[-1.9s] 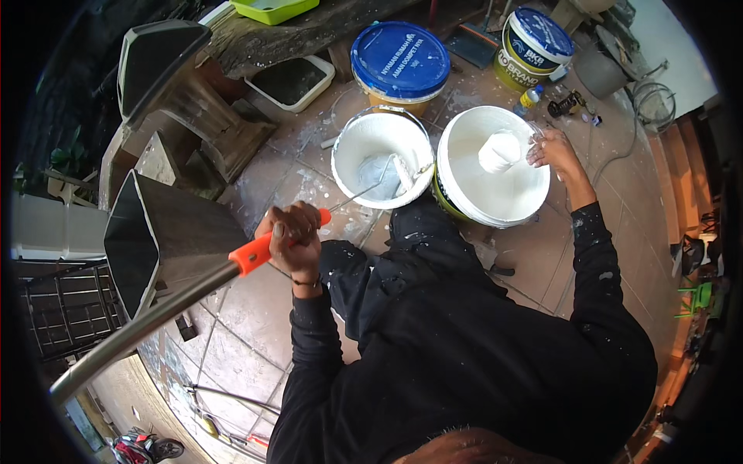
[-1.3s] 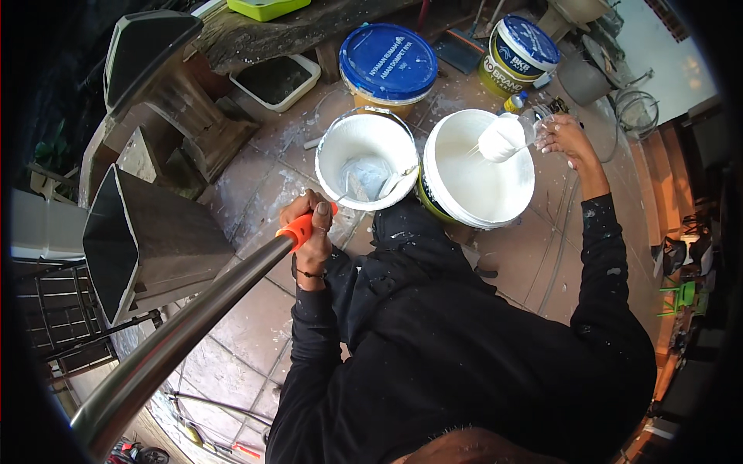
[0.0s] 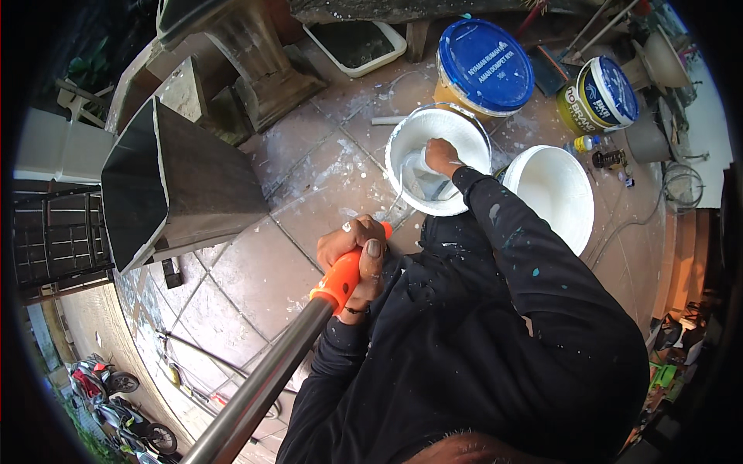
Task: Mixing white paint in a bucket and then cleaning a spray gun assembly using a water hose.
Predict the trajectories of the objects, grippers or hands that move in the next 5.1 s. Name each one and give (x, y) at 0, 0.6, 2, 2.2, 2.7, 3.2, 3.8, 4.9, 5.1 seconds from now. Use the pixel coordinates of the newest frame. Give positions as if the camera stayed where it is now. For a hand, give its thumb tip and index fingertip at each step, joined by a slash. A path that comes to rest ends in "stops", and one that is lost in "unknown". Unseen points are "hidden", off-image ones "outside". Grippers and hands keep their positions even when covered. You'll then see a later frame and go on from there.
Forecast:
paint roller with orange handle on metal pole: (341, 278) (340, 279) (341, 271) (340, 270) (348, 272) (352, 269) (358, 274) (360, 273) (358, 267)
paint-coated clear plastic jug: (430, 176) (430, 174) (430, 180) (430, 181) (424, 182) (429, 181) (439, 159) (444, 160) (445, 158)
left hand: (375, 236)/(365, 252) (375, 245)/(366, 257) (376, 237)/(371, 249) (376, 235)/(369, 247) (383, 238)/(375, 251) (390, 237)/(380, 248) (392, 242)/(381, 253) (391, 240)/(382, 253) (390, 235)/(380, 247)
right hand: (427, 151)/(430, 152) (421, 141)/(427, 140) (416, 159)/(444, 147) (413, 164)/(444, 145) (421, 160)/(428, 145) (431, 167)/(433, 157) (454, 154)/(454, 155) (455, 144)/(453, 145) (457, 140)/(456, 142)

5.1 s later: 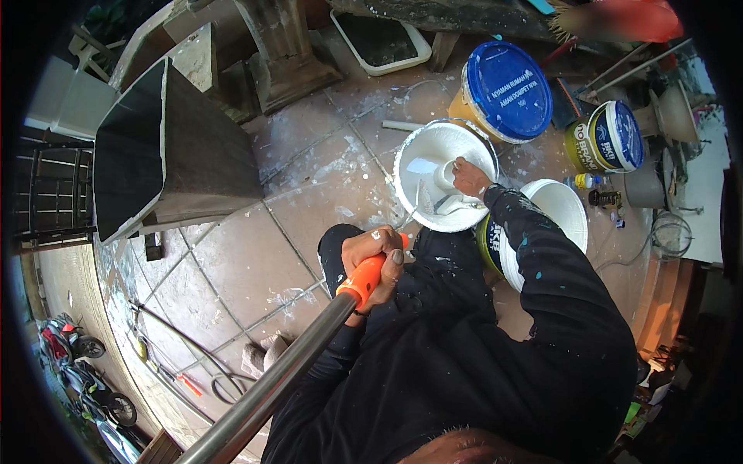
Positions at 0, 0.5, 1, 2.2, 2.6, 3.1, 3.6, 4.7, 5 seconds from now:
paint roller with orange handle on metal pole: (363, 277) (363, 278) (364, 281) (355, 283) (360, 283) (360, 283) (367, 283) stops
paint-coated clear plastic jug: (449, 173) (458, 183) (475, 184) (477, 192) (475, 191) (474, 191) (470, 190) (459, 194) (444, 201)
left hand: (402, 250)/(388, 260) (398, 251)/(385, 261) (394, 251)/(385, 262) (387, 253)/(376, 261) (389, 253)/(383, 262) (392, 253)/(382, 262) (397, 255)/(388, 265) (406, 263)/(394, 270) (398, 260)/(390, 270)
right hand: (465, 157)/(464, 158) (455, 169)/(459, 169) (459, 166)/(460, 167) (453, 180)/(453, 179) (456, 176)/(451, 176) (456, 176)/(452, 174) (468, 182)/(455, 182) (442, 187)/(448, 176) (439, 180)/(440, 175)

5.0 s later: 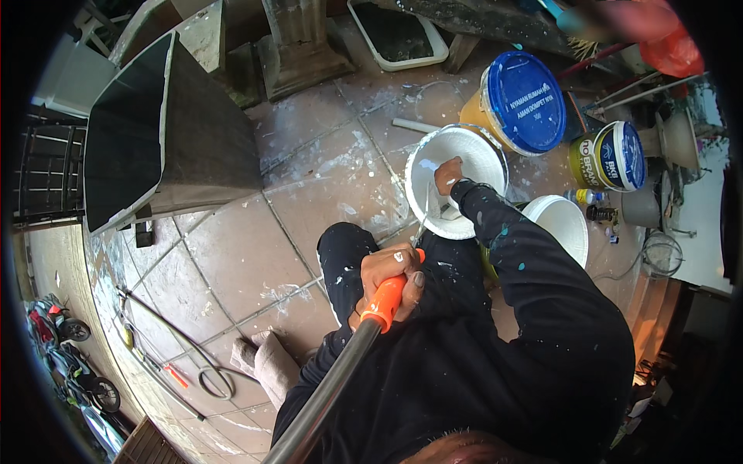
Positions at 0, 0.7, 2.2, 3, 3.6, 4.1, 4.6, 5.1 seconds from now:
paint roller with orange handle on metal pole: (385, 299) (390, 304) (400, 305) (437, 231) (371, 199) (316, 155) (335, 154) (331, 154)
paint-coated clear plastic jug: (448, 205) (457, 202) (478, 181) (504, 159) (508, 163) (515, 165) (517, 167) (506, 166)
left hand: (416, 272)/(407, 282) (424, 279)/(412, 284) (432, 259)/(416, 267) (449, 199)/(437, 211) (394, 177)/(390, 188) (333, 138)/(335, 147) (353, 142)/(353, 142) (351, 158)/(342, 147)
right hand: (445, 183)/(446, 178) (456, 169)/(457, 168) (490, 153)/(489, 151) (527, 153)/(532, 143) (528, 155)/(538, 146) (537, 160)/(546, 150) (542, 162)/(547, 155) (530, 164)/(537, 150)

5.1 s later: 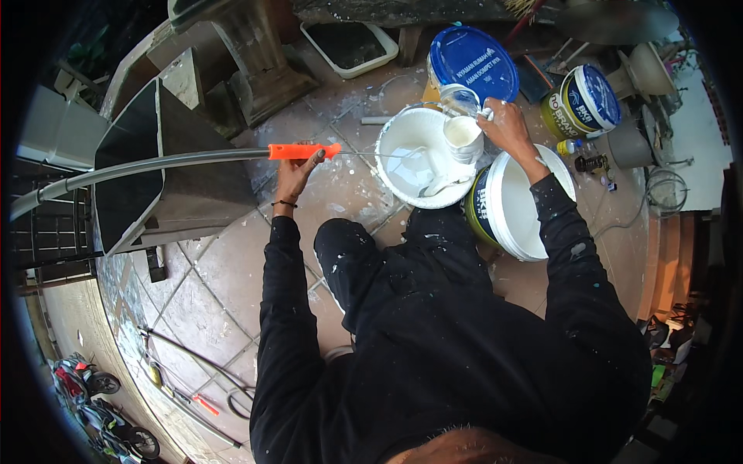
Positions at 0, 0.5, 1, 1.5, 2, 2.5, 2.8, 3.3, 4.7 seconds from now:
paint-coated clear plastic jug: (461, 126) (459, 130) (541, 181) (504, 199) (492, 206) (527, 188) (546, 177) (546, 135) (437, 158)
left hand: (321, 153)/(314, 147) (341, 193)/(329, 186) (336, 226)/(327, 217) (342, 233)/(332, 225) (336, 232)/(327, 225) (352, 227)/(344, 220) (394, 220)/(388, 208) (354, 231)/(343, 227) (443, 128)/(441, 127)
right hand: (481, 117)/(486, 104) (480, 122)/(486, 114) (558, 174)/(564, 166) (514, 196)/(513, 197) (493, 202)/(494, 204) (540, 195)/(543, 200) (565, 181)/(567, 186) (569, 135)/(569, 138) (450, 147)/(453, 148)

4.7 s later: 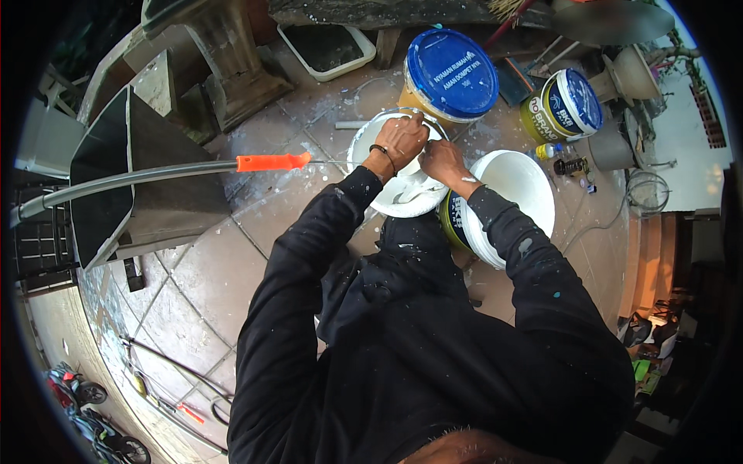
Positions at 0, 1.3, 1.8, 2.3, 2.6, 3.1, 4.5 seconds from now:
paint-coated clear plastic jug: (411, 166) (415, 154) (420, 154) (430, 144) stops
left hand: (417, 136)/(416, 134) (419, 130)/(423, 127) (378, 156)/(377, 154) (380, 159)/(381, 154) stops
right hand: (425, 154)/(428, 155) (419, 162)/(420, 160) (417, 164)/(452, 147) (426, 159)/(462, 134) stops

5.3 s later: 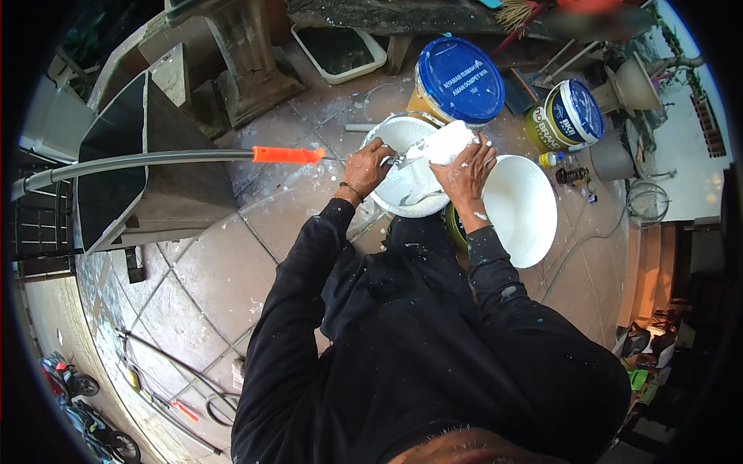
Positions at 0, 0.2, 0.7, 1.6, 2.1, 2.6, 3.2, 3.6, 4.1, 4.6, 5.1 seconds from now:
paint-coated clear plastic jug: (441, 145) (441, 145) (436, 147) (411, 163) (420, 169) (419, 158) (432, 145) (449, 138) (539, 165) (535, 215) (543, 211)
left hand: (390, 163)/(391, 155) (390, 162)/(391, 155) (388, 167)/(388, 159) (325, 219)/(299, 203) (329, 212)/(303, 194) (326, 212)/(299, 195) (326, 212)/(301, 195) (335, 207)/(308, 190) (356, 199)/(331, 178) (515, 201)/(508, 187) (534, 209)/(534, 187)
right hand: (435, 161)/(473, 137) (435, 161)/(473, 137) (428, 164)/(467, 137) (414, 177)/(431, 150) (419, 179)/(439, 157) (422, 168)/(444, 142) (434, 157)/(467, 134) (463, 144)/(504, 141) (555, 179)/(552, 178) (527, 227)/(563, 216) (537, 231)/(562, 206)

